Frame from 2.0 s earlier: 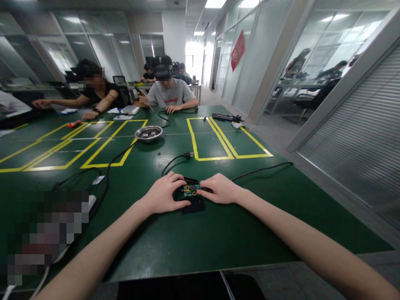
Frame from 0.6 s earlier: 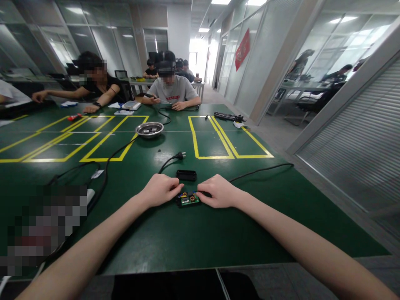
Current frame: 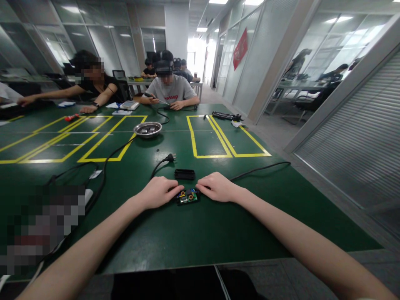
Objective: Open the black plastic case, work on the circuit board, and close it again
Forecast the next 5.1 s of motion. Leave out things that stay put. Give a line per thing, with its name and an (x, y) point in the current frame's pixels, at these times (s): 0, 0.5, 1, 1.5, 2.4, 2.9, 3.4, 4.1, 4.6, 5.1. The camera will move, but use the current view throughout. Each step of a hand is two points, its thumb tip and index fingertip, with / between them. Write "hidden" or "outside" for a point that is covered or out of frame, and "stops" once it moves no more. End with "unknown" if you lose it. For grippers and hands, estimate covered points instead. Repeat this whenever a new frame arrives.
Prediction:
black plastic case lid: (184, 174) (184, 174) (184, 174) (184, 174) (186, 188) (186, 191) (186, 186) stops
black plastic case base: (188, 200) (188, 201) (188, 200) (187, 195) (186, 198) (186, 197) (186, 191) stops
left hand: (183, 187)/(171, 196) (182, 186)/(174, 195) (182, 187)/(174, 195) (180, 180)/(176, 185) (186, 203)/(183, 188) (187, 202)/(182, 191) (187, 194)/(183, 186) (189, 194)/(186, 187) stops
right hand: (196, 187)/(205, 195) (196, 189)/(206, 195) (193, 189)/(201, 193) (193, 182)/(199, 186) (195, 190)/(188, 188) (192, 201)/(191, 194) (189, 194)/(186, 183) (189, 195)/(186, 186) stops

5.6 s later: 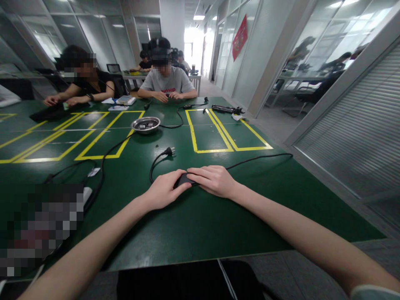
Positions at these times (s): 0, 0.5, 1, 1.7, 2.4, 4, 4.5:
black plastic case lid: (186, 178) (189, 176) (192, 168) (243, 141) (256, 142) hidden (192, 171)
black plastic case base: (187, 182) (189, 180) (192, 172) (242, 145) (256, 145) hidden (199, 180)
left hand: (190, 184)/(189, 178) (188, 183)/(185, 175) (185, 179)/(188, 159) (187, 189)/(191, 175) unknown
right hand: (196, 182)/(185, 178) (193, 184)/(192, 176) (197, 176)/(187, 162) (240, 144)/(243, 136) (252, 143)/(259, 138) unknown

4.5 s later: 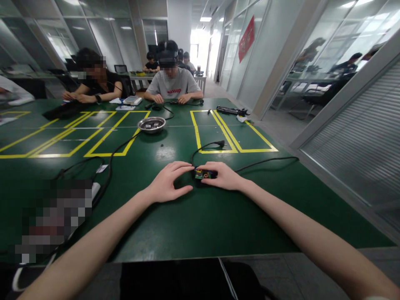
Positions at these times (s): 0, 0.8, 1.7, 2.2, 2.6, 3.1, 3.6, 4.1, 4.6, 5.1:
green circuit board with black power cord: (202, 174) (205, 175) (192, 181) (191, 181) (192, 191) (191, 189) (192, 189) (193, 184) (193, 187) (193, 188)
black plastic case lid: (195, 171) (188, 166) (191, 171) (191, 171) (191, 171) (191, 171) (191, 171) (191, 171) (192, 176) (193, 181)
black plastic case base: (202, 180) (194, 193) stops
left hand: (191, 187)/(195, 171) (191, 190)/(191, 171) (188, 187)/(192, 175) (183, 182)/(178, 182) (186, 195)/(184, 192) (185, 189)/(178, 191) (182, 191)/(180, 194) (184, 186)/(188, 174) (188, 195)/(193, 168) (187, 195)/(187, 179)
right hand: (202, 180)/(196, 171) (209, 175)/(210, 175) (205, 183)/(205, 181) (204, 180)/(206, 182) (200, 187)/(206, 190) (200, 189)/(204, 190) (205, 192)/(208, 194) (204, 183)/(205, 186) (201, 178)/(194, 171) (202, 187)/(204, 182)

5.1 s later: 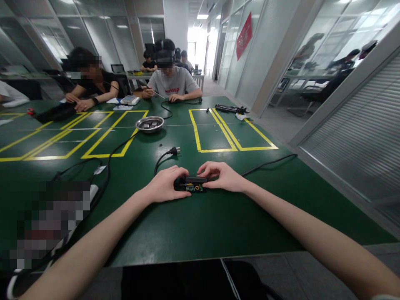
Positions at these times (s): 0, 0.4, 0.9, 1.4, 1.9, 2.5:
black plastic case base: (194, 191) (193, 189) (193, 186) (194, 186) (195, 183) (195, 182)
left hand: (188, 194)/(188, 179) (189, 193)/(187, 180) (190, 187)/(188, 179) (193, 189)/(192, 176) (192, 188)/(197, 174) (137, 161)/(122, 153)
right hand: (203, 187)/(204, 181) (200, 192)/(197, 185) (199, 189)/(189, 179) (197, 186)/(191, 179) (198, 185)/(195, 177) (199, 179)/(198, 175)

